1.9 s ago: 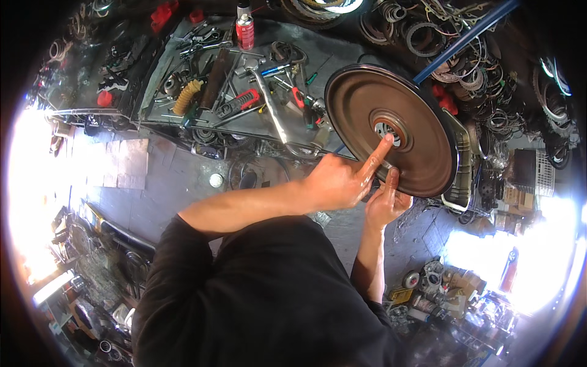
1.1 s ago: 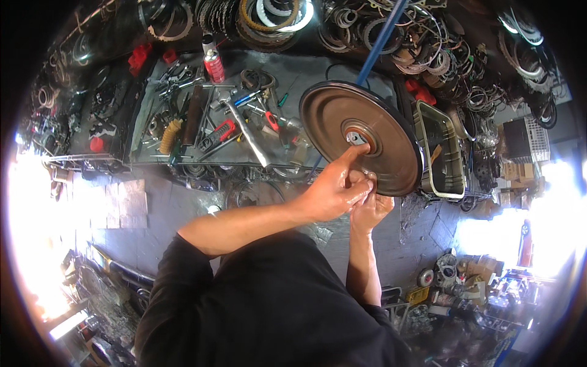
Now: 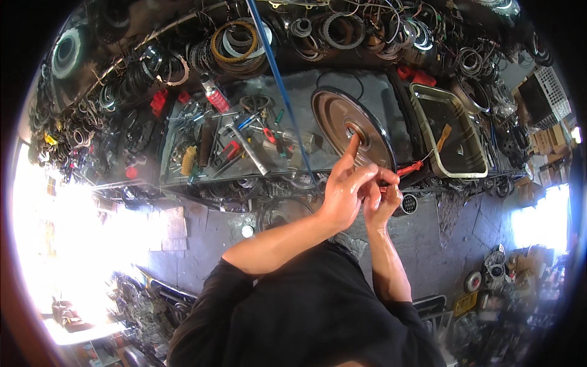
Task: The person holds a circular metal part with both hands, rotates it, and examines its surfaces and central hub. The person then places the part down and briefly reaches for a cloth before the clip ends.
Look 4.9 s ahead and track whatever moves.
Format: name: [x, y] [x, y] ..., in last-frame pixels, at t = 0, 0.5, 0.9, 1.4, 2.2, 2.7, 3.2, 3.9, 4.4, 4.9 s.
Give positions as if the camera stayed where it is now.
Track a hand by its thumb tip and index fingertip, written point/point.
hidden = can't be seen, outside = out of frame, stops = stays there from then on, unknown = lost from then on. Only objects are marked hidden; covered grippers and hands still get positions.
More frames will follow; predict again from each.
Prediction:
round metal piston disc with black rim: [354, 134] [366, 161] [366, 159] [366, 114] [422, 187] [407, 195] [367, 120] [357, 130] stops
left hand: [371, 165]/[353, 137] [324, 129]/[337, 134] [331, 152]/[336, 142] [337, 121]/[326, 105] [355, 141]/[350, 122] [356, 142]/[355, 120] [348, 120]/[335, 111] [338, 130]/[327, 121] stops
right hand: [376, 178]/[374, 170] [401, 186]/[402, 168] [397, 190]/[415, 164] [397, 118]/[400, 112] [438, 176]/[427, 175] [427, 177]/[416, 179] [404, 117]/[399, 123] [378, 127]/[388, 129] stops

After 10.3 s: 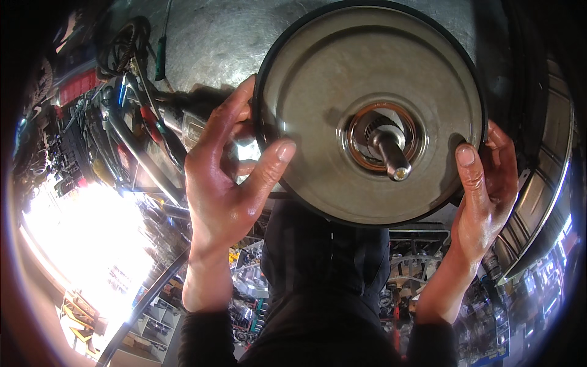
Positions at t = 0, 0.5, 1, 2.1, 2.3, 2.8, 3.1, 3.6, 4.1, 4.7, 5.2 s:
left hand: [291, 147]/[256, 79] [292, 142]/[254, 81] [293, 143]/[254, 82] [289, 137]/[255, 81] [287, 135]/[251, 76] [290, 141]/[255, 81] [291, 144]/[251, 81] [296, 148]/[255, 78] stops
right hand: [462, 147]/[479, 120] [465, 144]/[480, 120] [468, 140]/[481, 116] [475, 141]/[483, 113] [475, 144]/[485, 117] [484, 146]/[489, 119] [486, 150]/[487, 118] [482, 156]/[485, 119] stops

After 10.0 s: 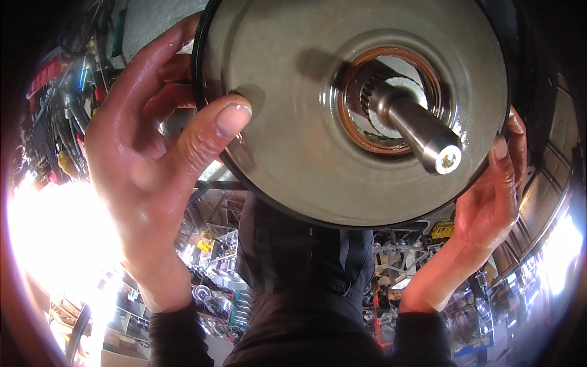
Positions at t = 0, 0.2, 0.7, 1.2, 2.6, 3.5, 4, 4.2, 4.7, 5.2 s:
round metal piston disc with black rim: [358, 90] [356, 91] [364, 88] [363, 89] [359, 74] [362, 72] [363, 69] [362, 70] [358, 70] [360, 75]
left hand: [235, 115]/[185, 27] [229, 109]/[179, 25] [244, 107]/[202, 27] [247, 109]/[206, 27] [251, 122]/[195, 34] [248, 125]/[190, 37] [249, 122]/[189, 35] [250, 125]/[189, 34] [255, 124]/[190, 33] [244, 117]/[191, 28]
right hand: [502, 139]/[499, 104] [503, 140]/[500, 104] [498, 133]/[501, 99] [498, 137]/[500, 101] [500, 152]/[498, 111] [493, 155]/[494, 115] [497, 157]/[495, 115] [494, 160]/[495, 119] [493, 159]/[499, 120] [499, 151]/[497, 114]

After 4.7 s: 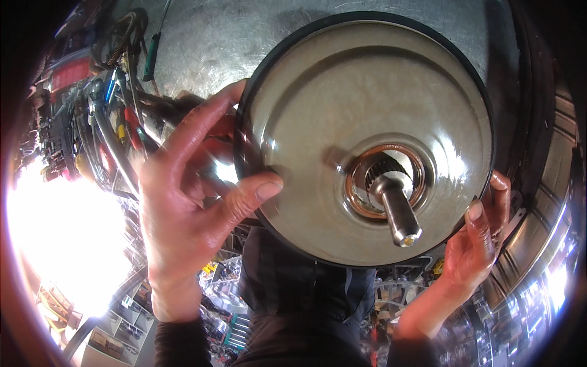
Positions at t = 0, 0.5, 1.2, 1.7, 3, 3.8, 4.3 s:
round metal piston disc with black rim: [367, 144] [367, 149] [361, 155] [363, 153] [367, 143] [366, 145] [371, 150]
left hand: [286, 189]/[229, 90] [277, 181]/[231, 87] [278, 180]/[234, 86] [282, 184]/[232, 86] [285, 181]/[231, 85] [284, 172]/[235, 81] [281, 175]/[234, 86]
right hand: [477, 211]/[490, 171] [482, 205]/[488, 166] [484, 200]/[491, 160] [481, 203]/[488, 162] [476, 207]/[489, 167] [473, 202]/[481, 165] [472, 196]/[479, 160]

